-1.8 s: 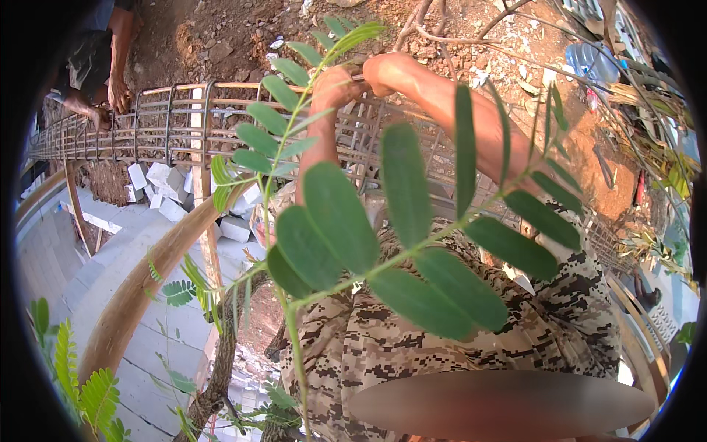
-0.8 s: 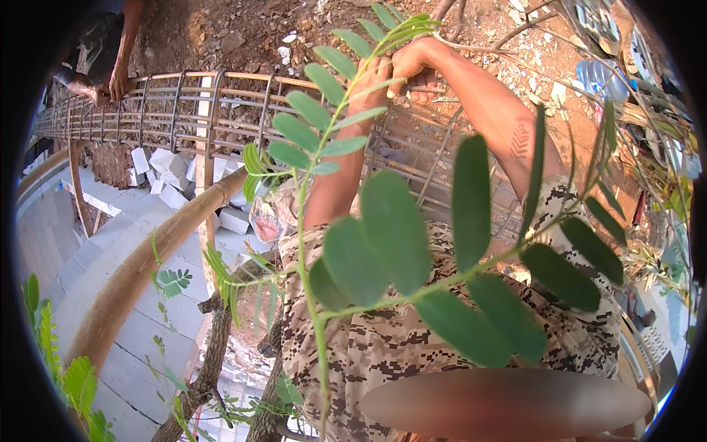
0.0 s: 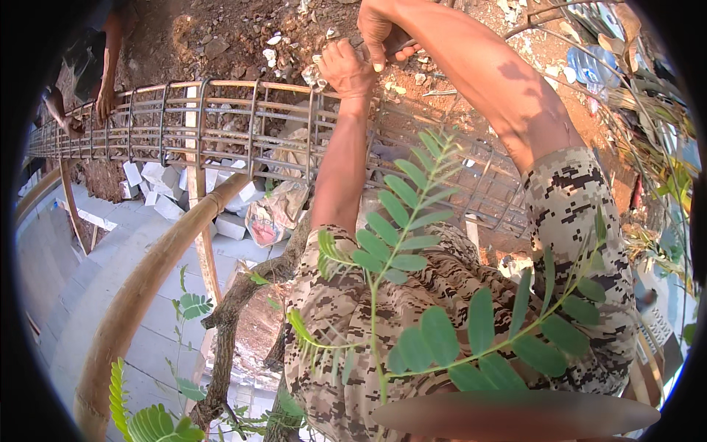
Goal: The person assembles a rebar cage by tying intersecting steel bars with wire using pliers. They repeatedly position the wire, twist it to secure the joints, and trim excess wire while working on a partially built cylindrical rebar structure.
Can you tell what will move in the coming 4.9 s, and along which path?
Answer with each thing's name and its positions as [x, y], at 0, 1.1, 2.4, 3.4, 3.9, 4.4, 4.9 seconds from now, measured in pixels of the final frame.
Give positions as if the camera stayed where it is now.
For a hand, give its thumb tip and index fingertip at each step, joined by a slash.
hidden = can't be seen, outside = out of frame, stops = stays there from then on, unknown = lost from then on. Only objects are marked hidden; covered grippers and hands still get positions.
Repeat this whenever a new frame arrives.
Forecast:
long steel pliers: [395, 49] hidden [435, 105] [489, 309] [501, 333] stops
thin tie wire: hidden hidden hidden hidden hidden [458, 339] [462, 319]
left hand: [374, 47]/[346, 40] [370, 63]/[360, 51] [384, 119]/[374, 106] [427, 277]/[433, 285] [463, 297]/[462, 301] [457, 330]/[448, 333] [461, 318]/[453, 321]
right hand: [363, 39]/[369, 28] [371, 71]/[386, 65] [406, 105]/[417, 101] [484, 311]/[480, 306] [469, 304]/[468, 300] [459, 342]/[454, 345] [461, 325]/[461, 324]

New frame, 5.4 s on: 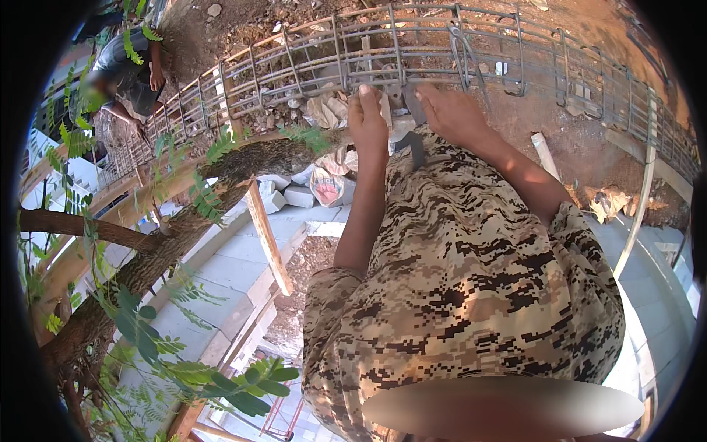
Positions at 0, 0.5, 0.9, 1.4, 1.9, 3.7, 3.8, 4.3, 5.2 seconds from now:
thin tie wire: [399, 97] [405, 99] [394, 86] [367, 87] [370, 112] [303, 81] [304, 83] [303, 84] [287, 76]
left hand: [364, 85]/[365, 83] [365, 101]/[380, 101] [372, 76]/[380, 83] [342, 74]/[344, 82] [353, 93]/[357, 101] [281, 82]/[282, 83] [282, 82]/[283, 84] [286, 87]/[284, 85] [279, 75]/[282, 76]
right hand: [420, 100]/[422, 100] [421, 109]/[417, 120] [401, 105]/[401, 113] [383, 104]/[386, 103] [377, 142]/[384, 150] [324, 84]/[325, 83] [326, 86]/[327, 85] [311, 84]/[310, 85] [295, 79]/[292, 78]

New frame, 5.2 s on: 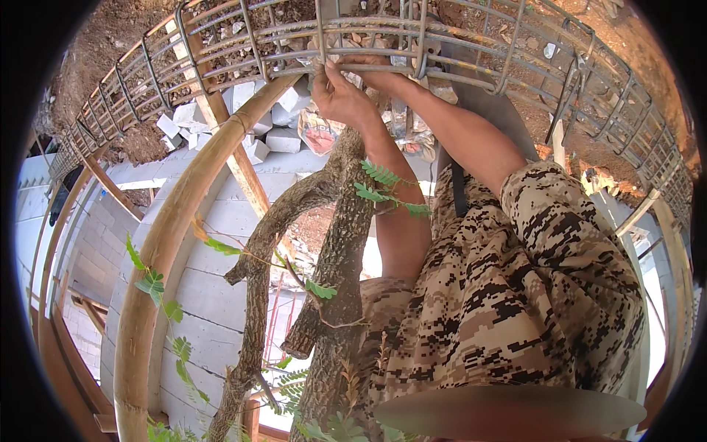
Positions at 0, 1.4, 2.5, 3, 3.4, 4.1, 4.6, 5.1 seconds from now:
thin tie wire: [334, 64] [311, 101] [300, 119] [298, 119] [300, 111] [294, 114] [292, 93] [293, 94]
left hand: [328, 65]/[329, 66] [302, 103]/[305, 102] [308, 123]/[302, 114] [303, 127]/[301, 123] [322, 120]/[308, 116] [265, 101]/[272, 105] [271, 82]/[272, 84] [274, 75]/[277, 68]
right hand: [342, 69]/[333, 65] [322, 112]/[329, 108] [297, 120]/[313, 117] [298, 118]/[308, 121] [299, 113]/[320, 99] [308, 120]/[317, 117] [306, 106]/[312, 106] [297, 103]/[305, 102]

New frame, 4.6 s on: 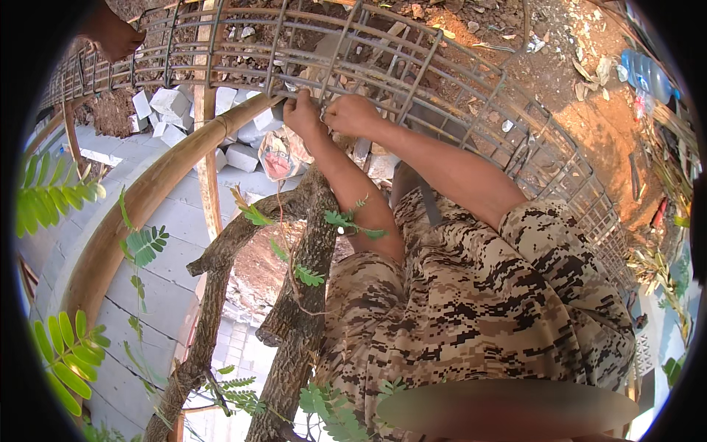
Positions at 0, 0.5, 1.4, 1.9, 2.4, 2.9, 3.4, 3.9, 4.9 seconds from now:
thin tie wire: [319, 106] [317, 107] [310, 109] [315, 113] [313, 117] [317, 115] [314, 128] [312, 126] [334, 108]
left hand: [304, 90]/[301, 91] [305, 85]/[307, 80] [295, 92]/[286, 85] [278, 104]/[285, 91] [304, 98]/[309, 95] [307, 115]/[314, 113] [305, 130]/[312, 131] [317, 145]/[313, 129] [336, 117]/[332, 116]
right hand: [331, 120]/[333, 122] [325, 115]/[327, 117] [315, 123]/[324, 120] [316, 121]/[325, 119] [311, 127]/[322, 125] [322, 123]/[329, 120] [317, 133]/[321, 135] [322, 136]/[330, 134] [350, 119]/[356, 117]

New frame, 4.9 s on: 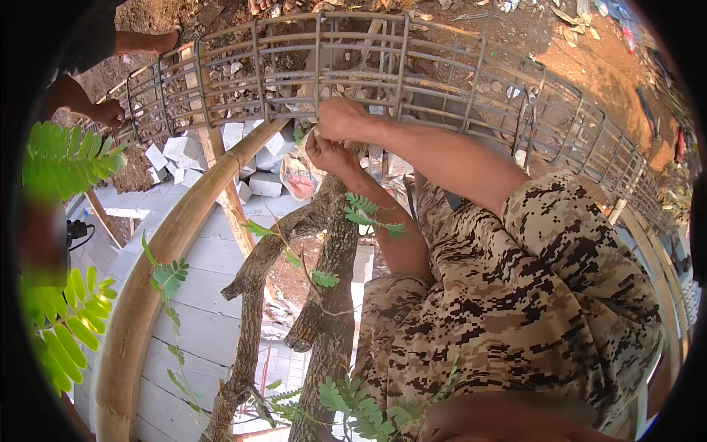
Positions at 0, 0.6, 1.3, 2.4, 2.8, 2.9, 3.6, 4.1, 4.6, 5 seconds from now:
long steel pliers: [524, 122] [524, 122] [524, 122] [524, 122] [524, 122] [524, 120] [393, 151] [371, 172] [361, 185] [361, 183]
thin tie wire: [316, 124] [307, 133] [314, 133] [363, 117] [328, 130] [328, 130] [328, 128] [344, 144] [335, 146] [339, 141]
left hand: [318, 133]/[315, 132] [308, 138]/[304, 138] [302, 137]/[297, 132] [349, 145]/[361, 131] [316, 146]/[334, 126] [316, 144]/[338, 125] [326, 132]/[339, 132] [348, 170]/[367, 157] [341, 154]/[356, 148] [342, 153]/[354, 148]
right hand: [329, 131]/[335, 128] [316, 136]/[327, 130] [324, 144]/[328, 144] [387, 127]/[386, 116] [511, 136]/[526, 127] [517, 133]/[529, 125] [392, 164]/[388, 156] [372, 189]/[358, 182] [350, 188]/[347, 190] [350, 184]/[352, 183]

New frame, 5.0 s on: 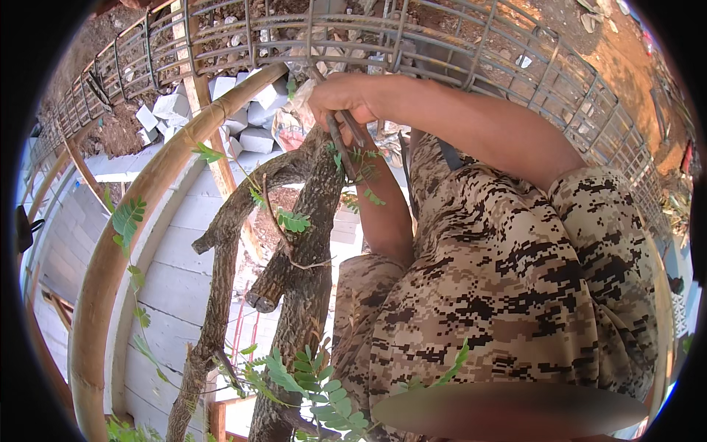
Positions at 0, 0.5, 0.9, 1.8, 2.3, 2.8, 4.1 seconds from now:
long steel pliers: [342, 124] [347, 102] [352, 95] [375, 75] [363, 88] [370, 93] [387, 98]
left hand: [315, 82]/[329, 76] [298, 69]/[307, 62] [311, 53]/[315, 62] [333, 45]/[339, 46] [329, 71]/[356, 70] [348, 60]/[346, 75] [365, 59]/[379, 80]
right hand: [320, 114]/[322, 113] [321, 83]/[314, 79] [329, 117]/[357, 117] [375, 62]/[399, 69] [387, 128]/[394, 110] [358, 102]/[398, 120] [422, 92]/[402, 145]

